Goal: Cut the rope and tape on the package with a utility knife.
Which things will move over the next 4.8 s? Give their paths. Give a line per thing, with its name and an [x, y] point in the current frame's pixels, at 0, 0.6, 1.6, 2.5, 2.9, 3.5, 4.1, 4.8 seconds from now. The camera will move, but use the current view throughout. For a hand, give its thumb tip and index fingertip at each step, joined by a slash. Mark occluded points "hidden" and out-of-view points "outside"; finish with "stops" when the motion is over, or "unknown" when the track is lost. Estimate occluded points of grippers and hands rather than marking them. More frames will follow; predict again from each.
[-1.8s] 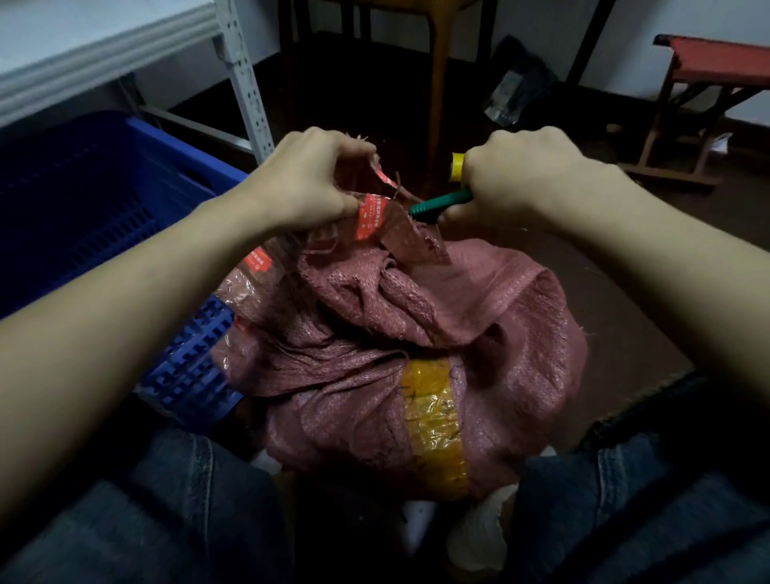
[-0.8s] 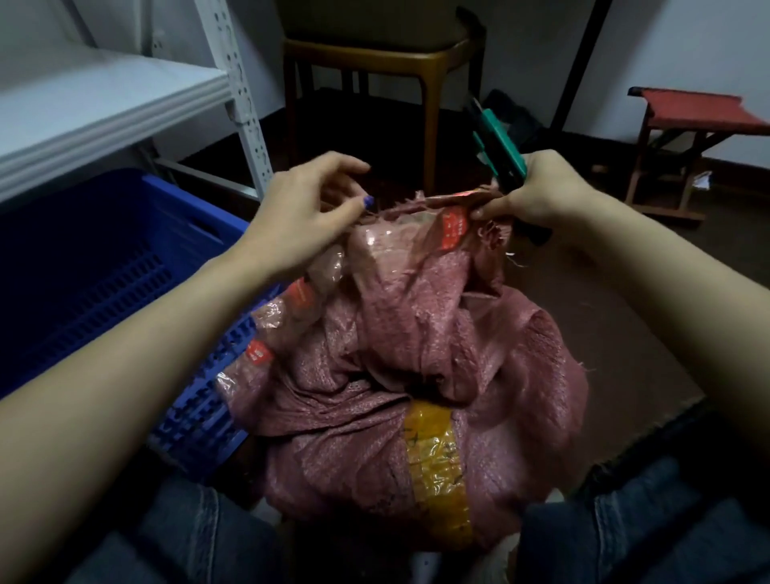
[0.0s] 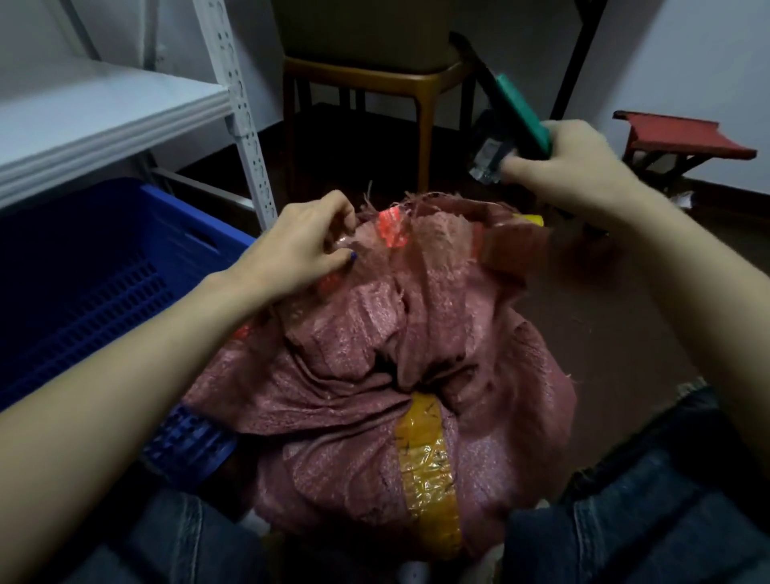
pink woven sack with yellow tape: [403, 373] [405, 380] [396, 393] [402, 393] stops
green utility knife: [522, 118] [446, 193] [444, 206] [451, 238] [443, 243] [444, 242] [440, 244] [438, 255]
left hand: [350, 252]/[348, 230] [364, 279]/[392, 251] [359, 297]/[355, 287] [362, 290]/[367, 282] [356, 290]/[365, 282] [358, 291]/[365, 281] [358, 290]/[365, 277] [350, 294]/[359, 283]
right hand: [501, 164]/[513, 167] [413, 211]/[447, 217] [419, 239]/[455, 235] [443, 255]/[456, 220] [444, 254]/[454, 221] [442, 256]/[453, 222] [440, 253]/[453, 221] [436, 272]/[456, 234]

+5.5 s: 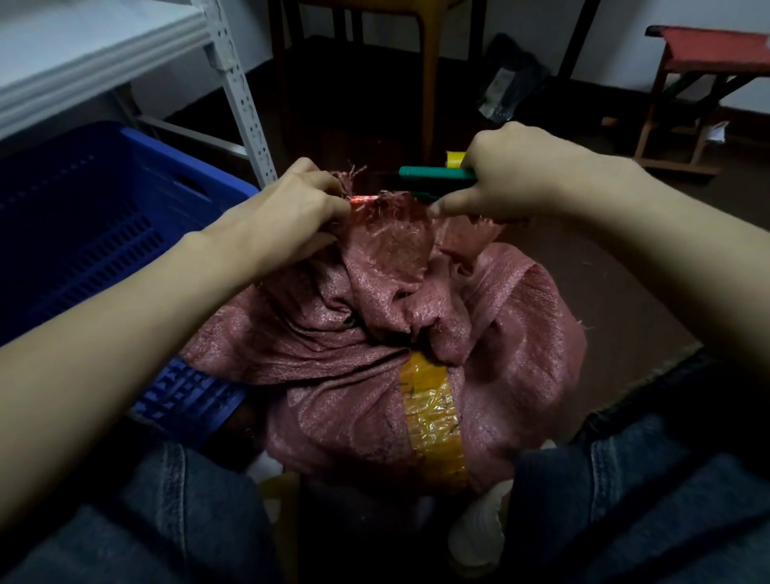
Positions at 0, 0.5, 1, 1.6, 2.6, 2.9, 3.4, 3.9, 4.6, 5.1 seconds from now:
green utility knife: [445, 176] [434, 185] [434, 183] [422, 200] [478, 115] [487, 110] [450, 93] [455, 90] [440, 105] [450, 111]
left hand: [330, 242]/[339, 222] [335, 243]/[345, 224] [332, 242]/[342, 221] [335, 243]/[347, 224] [368, 233]/[368, 213] [393, 222]/[373, 199] [378, 202]/[365, 189] [368, 202]/[353, 183] [372, 187]/[344, 181] [379, 194]/[386, 182]
right hand: [423, 209]/[472, 194] [413, 195]/[433, 169] [417, 198]/[436, 172] [409, 213]/[430, 188] [417, 159]/[449, 131] [415, 139]/[463, 114] [386, 155]/[426, 130] [394, 167]/[426, 128] [388, 181]/[419, 150] [399, 181]/[429, 151]

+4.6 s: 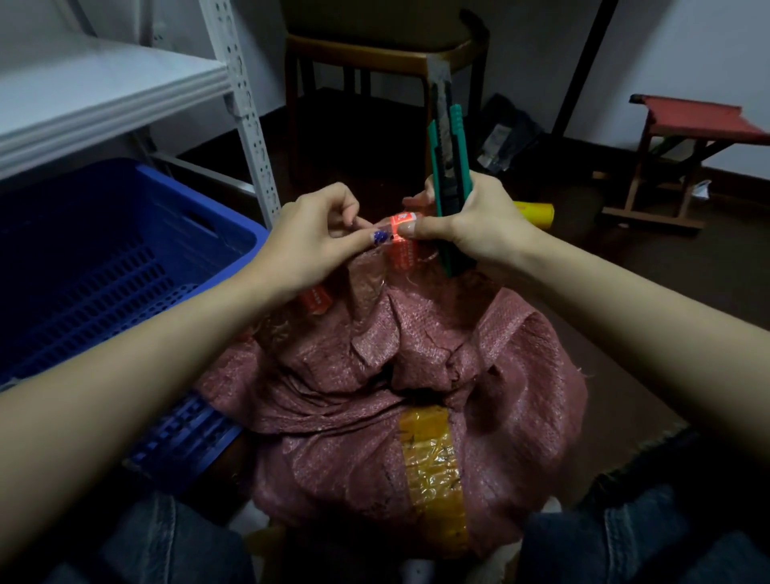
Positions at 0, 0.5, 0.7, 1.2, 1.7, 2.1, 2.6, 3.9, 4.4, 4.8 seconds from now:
green utility knife: [449, 164] [458, 169] [458, 167] [482, 149] [469, 215] [460, 222] [422, 249] [453, 169] [483, 186] [503, 160]
left hand: [381, 235]/[354, 229] [388, 243]/[394, 230] [387, 246]/[383, 244] [369, 245]/[361, 244] [372, 247]/[362, 245] [372, 245]/[362, 246] [355, 255]/[347, 256] [380, 216]/[379, 223] [415, 242]/[407, 243] [405, 221]/[413, 212]
right hand: [396, 230]/[427, 203] [407, 230]/[437, 205] [407, 229]/[436, 202] [444, 188]/[468, 192] [449, 233]/[466, 199] [440, 237]/[464, 208] [413, 257]/[437, 226] [400, 214]/[432, 214] [419, 205]/[435, 207] [449, 191]/[472, 180]

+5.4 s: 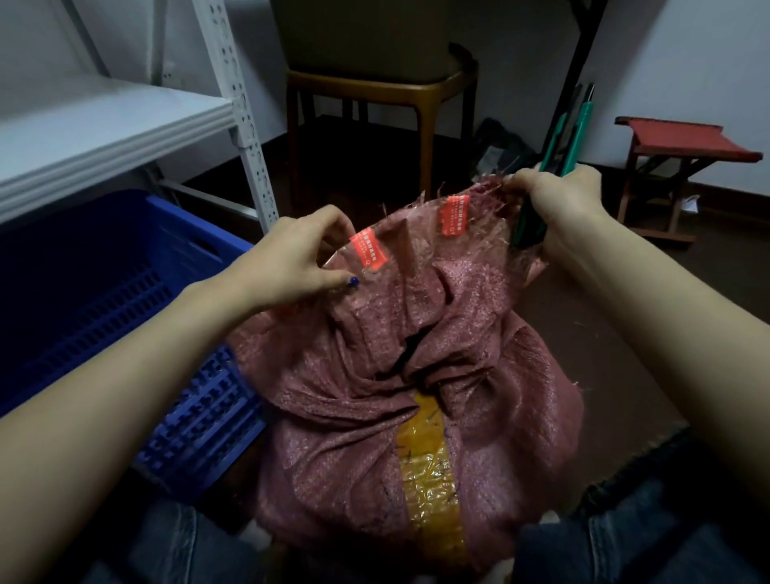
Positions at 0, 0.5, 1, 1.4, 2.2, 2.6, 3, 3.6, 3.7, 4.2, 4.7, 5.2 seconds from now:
green utility knife: [558, 161] [511, 138] [425, 192] [439, 223] [475, 213] [468, 202] [464, 196] [465, 158] [480, 170] [459, 224] [448, 231] [448, 243]
left hand: [356, 277]/[353, 237] [356, 256]/[351, 230] [376, 265]/[364, 251] [374, 268]/[366, 251] [383, 258]/[382, 228] [372, 252]/[392, 199] [378, 237]/[394, 180] [363, 241]/[378, 196] [357, 241]/[369, 197] [365, 260]/[376, 211] [368, 273]/[386, 224] [374, 280]/[394, 236]
right hand: [500, 177]/[519, 171] [477, 172]/[498, 167] [400, 239]/[434, 233] [395, 241]/[422, 251] [417, 238]/[420, 240] [410, 224]/[413, 216] [411, 213]/[401, 201] [437, 206]/[457, 194] [457, 215]/[479, 196] [442, 236]/[458, 215] [442, 236]/[452, 215] [437, 258]/[463, 224]

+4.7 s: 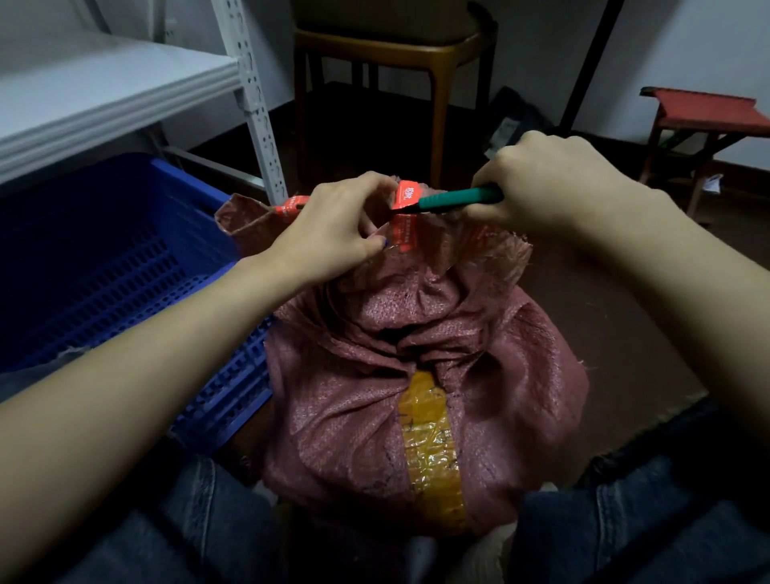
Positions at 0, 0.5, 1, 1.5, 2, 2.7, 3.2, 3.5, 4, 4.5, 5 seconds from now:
green utility knife: [463, 197] [462, 210] [458, 218] [457, 217] [441, 222] [420, 233] [423, 227] [424, 233] [419, 225] [447, 207] [456, 155]
left hand: [379, 240]/[398, 189] [384, 248]/[406, 202] [382, 246]/[403, 206] [380, 247]/[404, 204] [367, 241]/[392, 200] [378, 247]/[410, 205] [341, 235]/[371, 193] [356, 240]/[389, 196] [335, 231]/[369, 186] [323, 233]/[340, 171] [368, 233]/[391, 160]
right hand: [456, 202]/[467, 181] [451, 225]/[479, 190] [444, 233]/[479, 203] [448, 231]/[477, 199] [439, 230]/[464, 199] [416, 238]/[436, 210] [415, 237]/[440, 212] [418, 241]/[442, 216] [415, 235]/[437, 207] [423, 214]/[452, 221] [406, 212]/[432, 196]

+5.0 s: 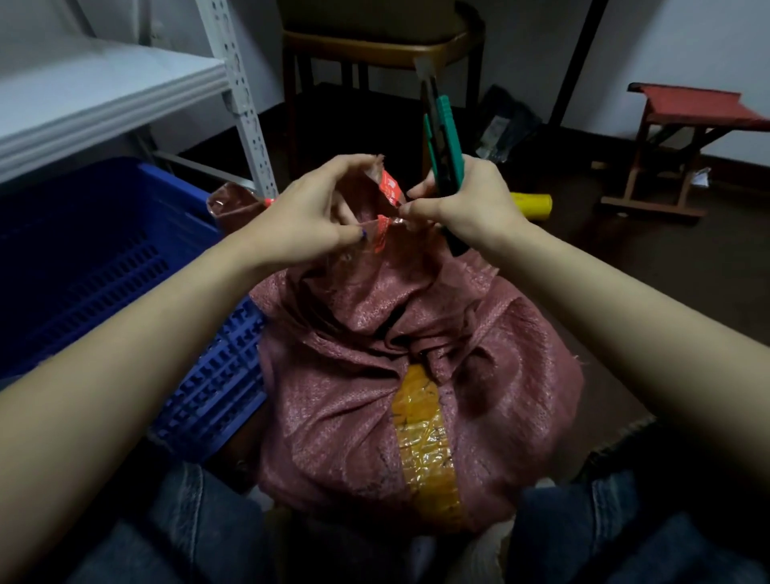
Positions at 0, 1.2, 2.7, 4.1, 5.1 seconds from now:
green utility knife: [443, 152] [422, 159] [418, 163] [527, 89] [425, 149]
left hand: [357, 232]/[378, 158] [379, 227]/[388, 175] [366, 197]/[357, 171] [344, 224]/[341, 226] [345, 183]/[346, 143]
right hand: [395, 210]/[421, 194] [388, 215]/[412, 197] [367, 204]/[382, 206] [471, 115]/[492, 134] [358, 160]/[392, 183]

